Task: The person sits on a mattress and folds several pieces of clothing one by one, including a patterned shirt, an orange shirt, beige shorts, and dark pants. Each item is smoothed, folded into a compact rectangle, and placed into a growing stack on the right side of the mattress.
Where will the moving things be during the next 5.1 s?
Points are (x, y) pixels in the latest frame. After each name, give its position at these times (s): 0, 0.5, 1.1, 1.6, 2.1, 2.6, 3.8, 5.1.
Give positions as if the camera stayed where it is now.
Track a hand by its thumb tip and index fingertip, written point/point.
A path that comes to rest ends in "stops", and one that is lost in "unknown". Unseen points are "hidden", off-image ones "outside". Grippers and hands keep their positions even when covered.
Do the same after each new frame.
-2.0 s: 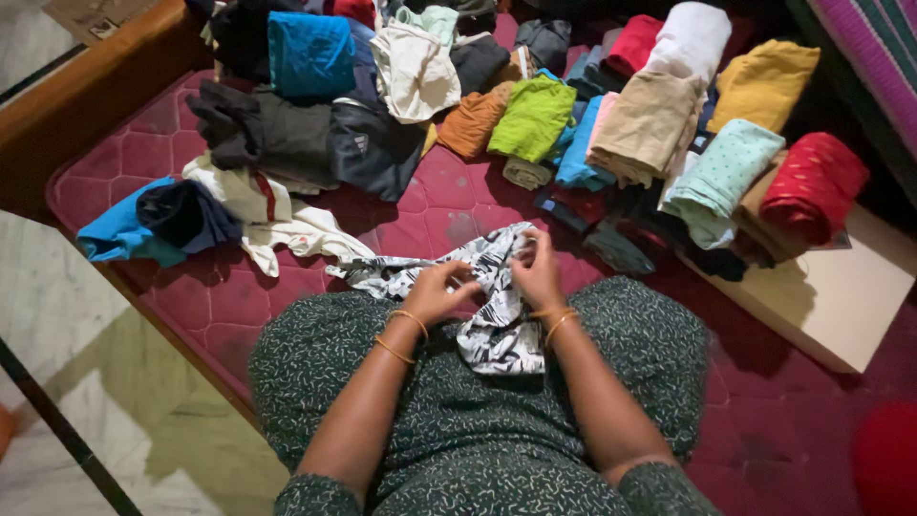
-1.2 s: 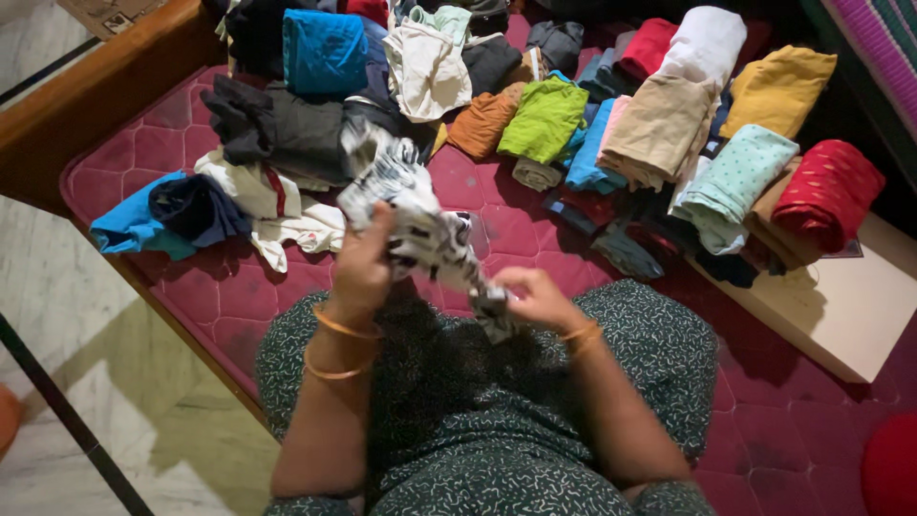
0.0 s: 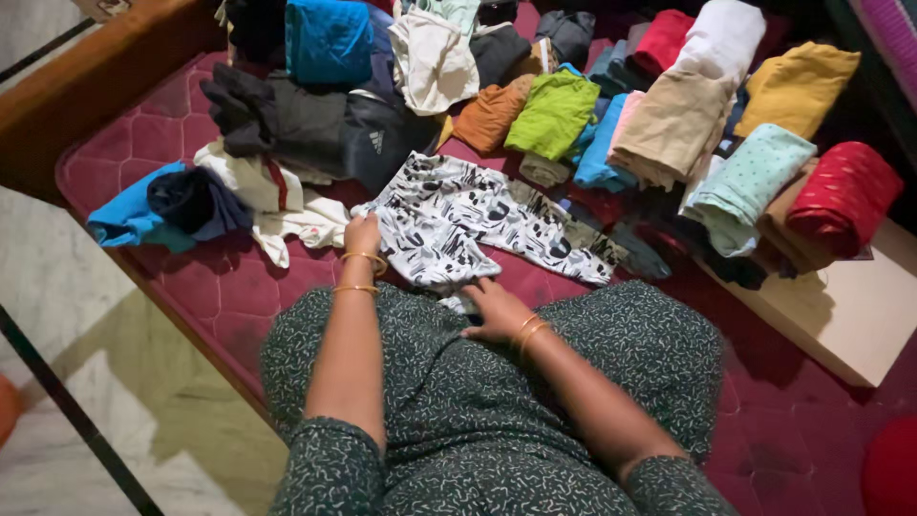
black-and-white patterned pants: (461, 222) (463, 231) (468, 259) (490, 248) (480, 251) (471, 252) stops
left hand: (373, 215)/(374, 222) (365, 229)/(365, 208) (333, 256)/(323, 264) (384, 222)/(368, 193) (388, 232)/(366, 231) (366, 236)/(364, 217) (382, 287)/(375, 275) (378, 259)/(347, 261)
right hand: (462, 333)/(461, 289) (556, 312)/(554, 302) (583, 312)/(575, 297) (609, 256)/(618, 255) (593, 250)/(612, 247) (580, 248)/(590, 225) (590, 277)/(584, 274) (586, 273)/(595, 272)

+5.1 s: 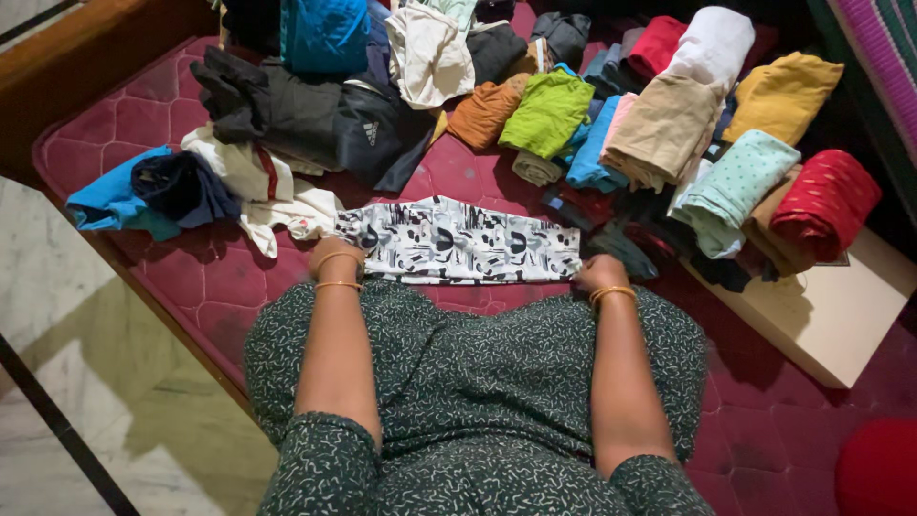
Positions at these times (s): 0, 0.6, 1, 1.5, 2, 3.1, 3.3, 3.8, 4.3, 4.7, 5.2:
black-and-white patterned pants: (461, 242) (450, 243) (446, 243) (449, 248) (485, 251) (493, 260) (490, 265) (488, 231) (477, 255) (469, 258) (469, 260)
left hand: (367, 250)/(336, 251) (334, 241)/(302, 230) (334, 243)/(317, 242) (355, 248)/(341, 250) (446, 255)/(443, 227) (459, 278)/(462, 250) (453, 255)/(434, 237) (417, 238)/(424, 229) (430, 270)/(419, 268) (429, 267)/(411, 259) (433, 270)/(426, 263)
right hand: (575, 269)/(583, 268) (566, 259)/(583, 242) (521, 283)/(520, 275) (524, 295)/(524, 288) (502, 256)/(501, 257) (525, 259)/(537, 226) (530, 278)/(532, 261) (539, 271)/(532, 257) (534, 260)/(531, 257) (505, 264)/(516, 250) (498, 270)/(498, 243)

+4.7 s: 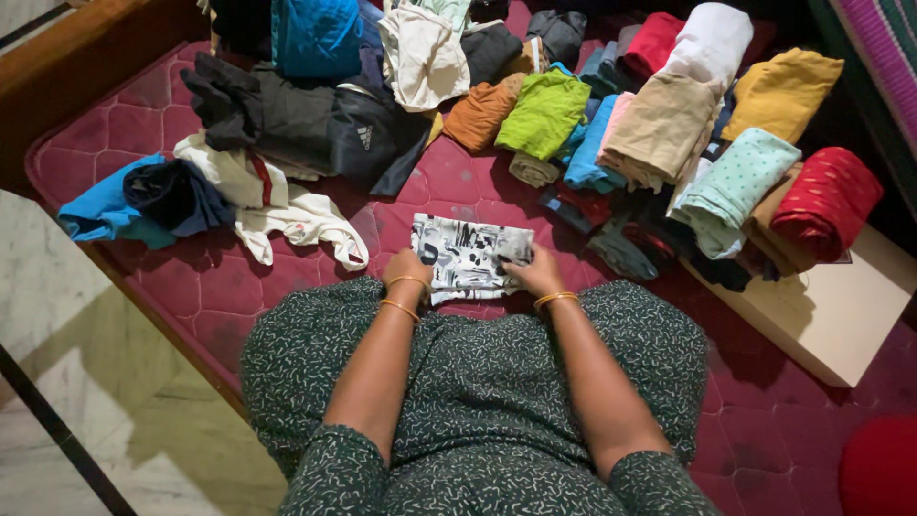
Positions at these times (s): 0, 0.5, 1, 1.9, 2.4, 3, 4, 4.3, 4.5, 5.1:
black-and-white patterned pants: (470, 258) (471, 261) (483, 267) (498, 267) (487, 259) (733, 158) (676, 120) stops
orange pants: (477, 116) (477, 116) (477, 116) (477, 116) (477, 116) (477, 116) (481, 117) (481, 123) (451, 177) (440, 218)
left hand: (430, 267)/(412, 259) (434, 271)/(427, 263) (486, 280)/(493, 257) (489, 275)/(469, 239) (474, 256)/(482, 262) (489, 284)/(478, 282) (485, 303)/(441, 228) (483, 307)/(441, 231) (481, 307)/(444, 234) (450, 238)/(436, 240)
right hand: (506, 264)/(517, 250) (500, 271)/(500, 244) (463, 300)/(461, 271) (492, 285)/(502, 255) (481, 306)/(486, 263) (721, 189)/(745, 175) (477, 141)/(500, 104) (471, 130)/(480, 112) (459, 217)/(458, 213) (508, 302)/(513, 284)

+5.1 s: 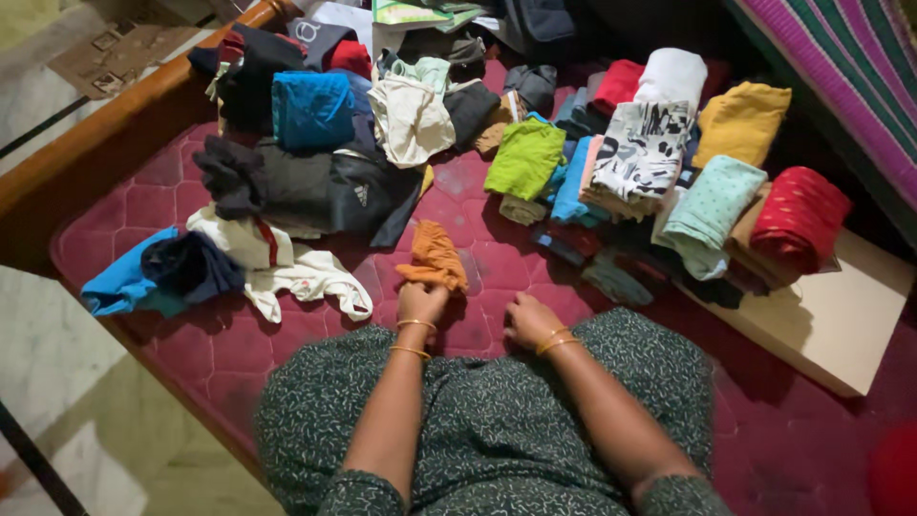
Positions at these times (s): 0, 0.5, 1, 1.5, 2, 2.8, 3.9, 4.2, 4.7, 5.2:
orange pants: (434, 259) (463, 295) (469, 301) (481, 318) (505, 302) (414, 272) (452, 276) (449, 275) (452, 297) (458, 292)
left hand: (445, 277)/(433, 281) (478, 332)/(483, 321) (439, 300)/(441, 291) (464, 288)/(469, 287) (463, 284)/(476, 276) (341, 241)/(344, 234) (374, 295)/(365, 280) (375, 294)/(378, 289) (365, 297)/(357, 293) (370, 305)/(374, 294)
right hand: (507, 335)/(510, 317) (484, 315)/(492, 282) (498, 298)/(499, 290) (487, 305)/(483, 290) (561, 228)/(575, 216) (501, 315)/(487, 300) (543, 310)/(547, 303) (533, 302)/(524, 293) (549, 333)/(547, 321) (560, 307)/(559, 303)

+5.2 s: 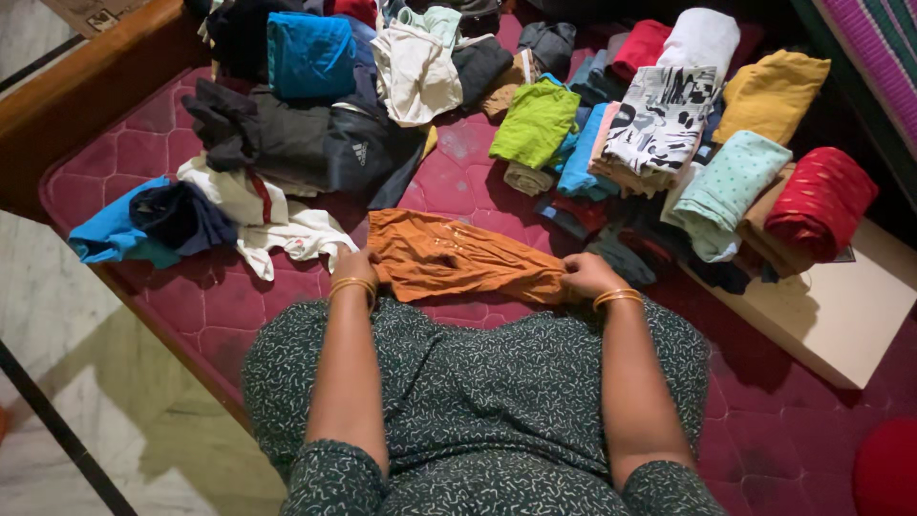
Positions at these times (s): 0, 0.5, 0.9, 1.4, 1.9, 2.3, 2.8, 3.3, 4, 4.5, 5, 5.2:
orange pants: (458, 259) (459, 254) (461, 255) (463, 238) (463, 253) (459, 255) (461, 257) (463, 256) (465, 261) (463, 261) (463, 259) (472, 259)
left hand: (369, 269)/(374, 258) (360, 233)/(350, 231) (387, 250)/(365, 227) (365, 232)/(368, 208) (371, 249)/(357, 242) (370, 250)/(353, 247) (424, 278)/(421, 247) (429, 254)/(424, 239) (433, 266)/(417, 234) (385, 257)/(358, 253) (379, 245)/(353, 243) (414, 238)/(383, 228)
right hand: (563, 281)/(562, 277) (556, 264)/(559, 261) (550, 274)/(558, 251) (567, 255)/(567, 243) (568, 263)/(574, 258) (555, 263)/(571, 258) (544, 256)/(554, 251) (549, 255)/(561, 241) (497, 272)/(524, 239) (532, 264)/(534, 260) (514, 267)/(517, 263) (499, 262)/(501, 261)

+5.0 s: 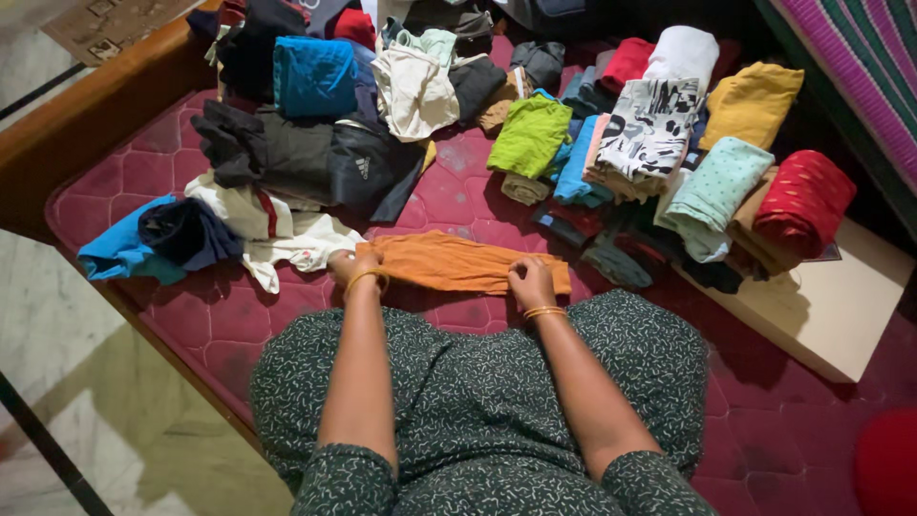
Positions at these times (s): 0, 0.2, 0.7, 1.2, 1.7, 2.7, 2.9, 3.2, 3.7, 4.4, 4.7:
orange pants: (461, 264) (470, 263) (508, 257) (518, 269) (574, 239) (483, 276) (488, 282) (488, 287) (486, 287) (507, 253) (679, 215)
left hand: (379, 251)/(354, 250) (413, 244)/(383, 234) (455, 255)/(459, 256) (439, 262)/(437, 264) (445, 262)/(440, 265) (452, 273)/(443, 270) (479, 277)/(479, 270) (482, 286)/(491, 274) (480, 285)/(469, 293) (464, 259)/(474, 269) (485, 294)/(478, 289)
right hand: (511, 270)/(514, 266) (497, 265)/(498, 265) (541, 254)/(544, 247) (544, 272)/(547, 270) (566, 254)/(579, 230) (478, 290)/(481, 272) (489, 274)/(478, 271) (492, 283)/(492, 279) (493, 285)/(505, 271) (520, 266)/(522, 255) (680, 238)/(688, 229)

